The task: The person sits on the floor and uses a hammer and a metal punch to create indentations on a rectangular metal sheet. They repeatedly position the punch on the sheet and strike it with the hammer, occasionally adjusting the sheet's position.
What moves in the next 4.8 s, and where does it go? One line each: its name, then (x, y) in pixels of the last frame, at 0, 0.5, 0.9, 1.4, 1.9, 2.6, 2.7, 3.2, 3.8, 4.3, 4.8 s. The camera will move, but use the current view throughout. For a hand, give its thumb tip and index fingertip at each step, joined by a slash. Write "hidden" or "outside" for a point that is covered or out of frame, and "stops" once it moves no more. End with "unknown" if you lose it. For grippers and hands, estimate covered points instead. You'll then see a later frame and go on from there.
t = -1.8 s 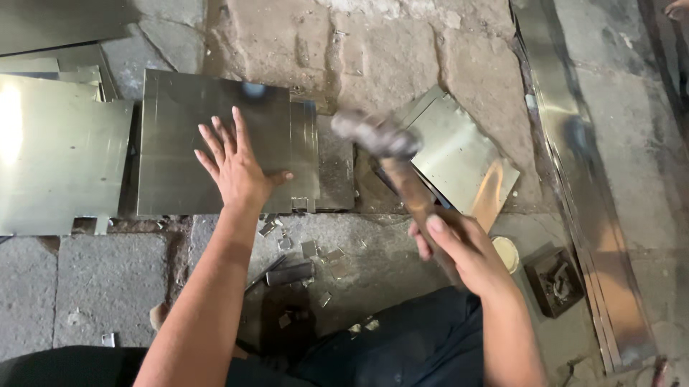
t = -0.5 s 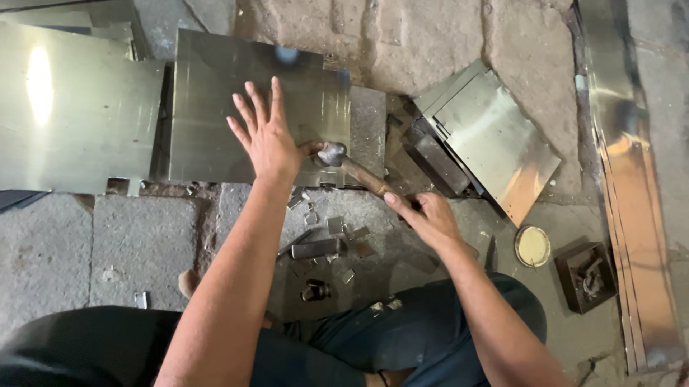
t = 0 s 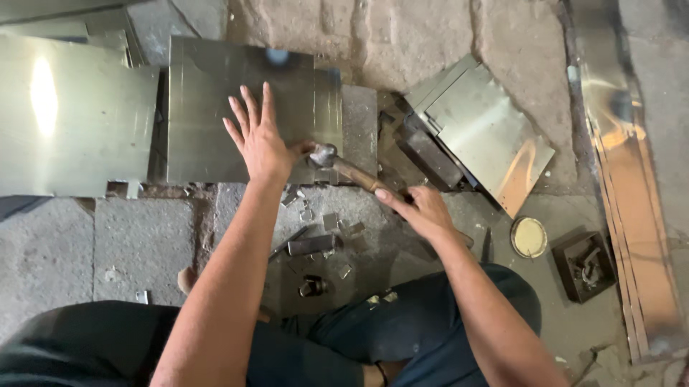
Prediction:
ball-peen hammer with wooden handle: (384, 191) (422, 221) (416, 235) (424, 235) (469, 277) stops
notched rectangular metal sheet: (254, 112) (245, 100) (244, 104) outside outside outside stops
scribed rectangular metal sheet: (490, 139) (490, 139) (490, 139) (490, 139) (485, 146) (474, 152) (472, 149) (490, 165) (524, 145) (366, 107) (311, 117)
left hand: (311, 152)/(262, 88) (235, 158)/(211, 170) (222, 138)/(200, 136) outside (296, 254)/(293, 218) (285, 238)/(270, 215) (285, 237)/(271, 211) (301, 237)/(269, 216) (291, 201)/(262, 186) (233, 144)/(267, 161) (254, 179)/(228, 206)
right hand: (382, 201)/(411, 216) (413, 216)/(429, 197) (386, 217)/(392, 206) (386, 215)/(392, 200) (491, 184)/(492, 189) (500, 212)/(490, 212) (503, 218)/(494, 213) (514, 254)/(516, 243) (575, 191)/(573, 180) (472, 179)/(477, 166) (408, 255)/(441, 217)

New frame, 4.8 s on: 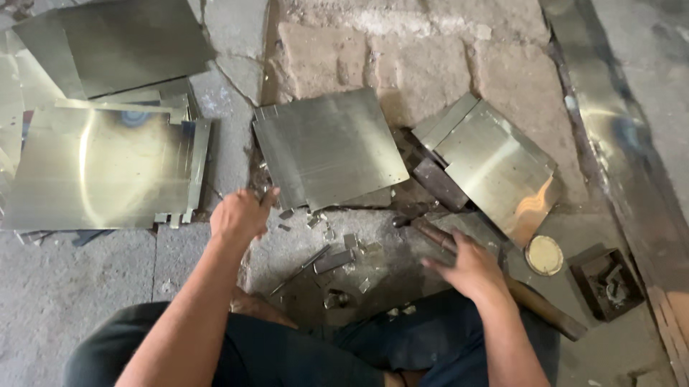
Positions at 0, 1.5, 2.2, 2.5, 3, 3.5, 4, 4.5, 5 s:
ball-peen hammer with wooden handle: (490, 275) (490, 271) (470, 260) (469, 259) (445, 250) (345, 233) (468, 288) (470, 286) (449, 271)
thin metal punch: (300, 269) (309, 259) (270, 166) (270, 165) (268, 169) (265, 184) (310, 241) (306, 250) (302, 259)
thick flat steel chisel: (334, 261) (334, 261) (334, 261) (334, 261) (334, 261) (334, 261) (334, 261) (337, 244) (287, 177)
left hand: (281, 195)/(261, 219) (302, 260)/(299, 255) (287, 173)/(276, 161) (286, 172)/(278, 164) (285, 176)/(272, 166) (280, 181)/(271, 170) (333, 253)/(316, 236) (343, 247)/(330, 231) (304, 184)/(295, 171)
right hand: (423, 254)/(452, 218) (433, 253)/(453, 246) (431, 244)/(451, 236) (431, 244)/(450, 237) (426, 239)/(434, 246) (342, 225)/(357, 238) (429, 259)/(447, 255) (422, 260)/(447, 254) (416, 258)/(439, 247)

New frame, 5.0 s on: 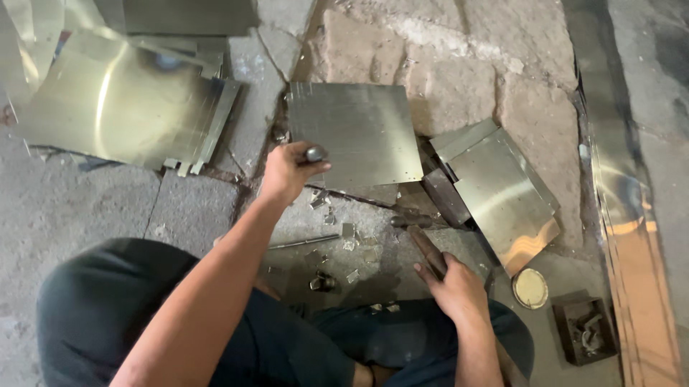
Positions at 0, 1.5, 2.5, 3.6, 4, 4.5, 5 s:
ball-peen hammer with wooden handle: (450, 285) (454, 285) (380, 245) (395, 278) stops
thick flat steel chisel: (311, 157) (315, 162) (310, 168) (306, 254) stops
left hand: (325, 169)/(319, 155) (330, 173)/(323, 161) (323, 178)/(319, 164) (325, 223)/(311, 213) (317, 192)/(319, 169) (319, 180)/(316, 168) (315, 203)/(311, 183)
right hand: (416, 267)/(439, 263) (417, 269)/(441, 269) (375, 224)/(366, 251) (392, 255)/(383, 280) (388, 256)/(380, 282) stops

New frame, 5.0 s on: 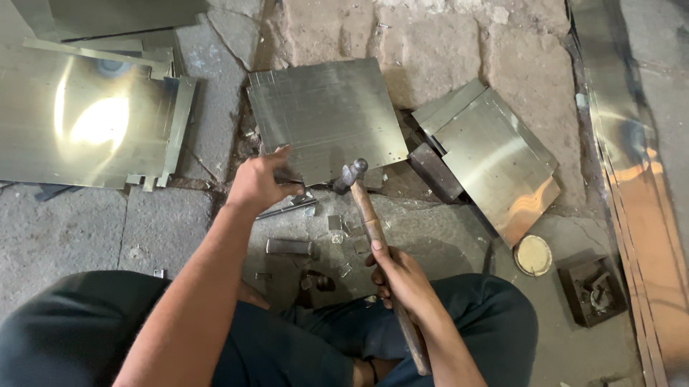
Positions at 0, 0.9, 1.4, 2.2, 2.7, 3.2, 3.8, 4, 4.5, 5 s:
left hand: (296, 190)/(289, 171) (295, 172)/(288, 151) (292, 183)/(287, 170) (298, 181)/(289, 155) (300, 191)/(290, 183) (297, 188)/(299, 176) (300, 194)/(294, 182) (298, 180)/(291, 162) (285, 181)/(294, 171) (288, 182)/(299, 175)

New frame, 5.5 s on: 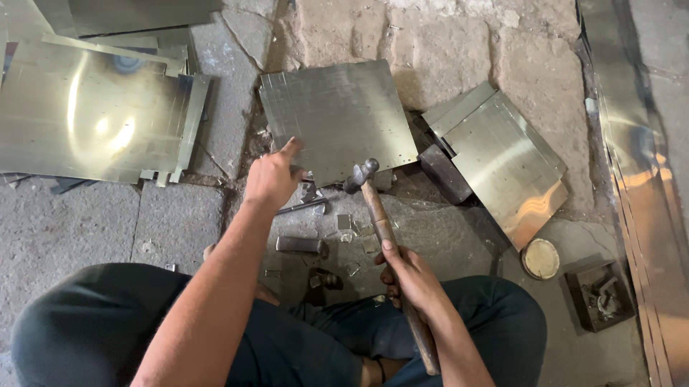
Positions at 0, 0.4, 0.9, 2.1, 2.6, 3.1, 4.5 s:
left hand: (303, 174)/(301, 141) (305, 183)/(301, 171) (305, 188)/(304, 175) (308, 186)/(300, 161) (310, 188)/(291, 152) (315, 195)/(290, 183) (294, 156)/(287, 142)

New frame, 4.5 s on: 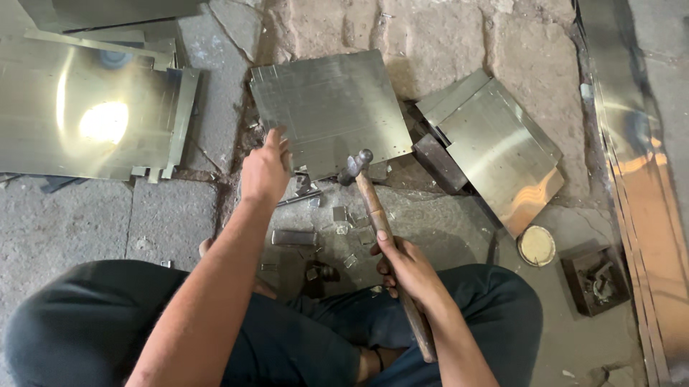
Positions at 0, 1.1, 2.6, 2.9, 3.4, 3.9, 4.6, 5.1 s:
ball-peen hammer with wooden handle: (390, 250) (390, 250) (393, 250) (384, 233) (381, 233) (395, 233) (373, 207) (372, 202)
left hand: (292, 151)/(284, 137) (291, 147)/(282, 140) (302, 160)/(286, 152) (303, 196)/(300, 184) (310, 196)/(302, 187) (290, 148)/(266, 140) (291, 150)/(270, 149) (288, 152)/(267, 150)
right hand: (380, 233)/(375, 255) (379, 232)/(375, 256) (380, 232)/(379, 250) (370, 214)/(371, 233) (371, 215)/(367, 233) (384, 215)/(383, 241) (355, 196)/(374, 211) (357, 194)/(380, 212)

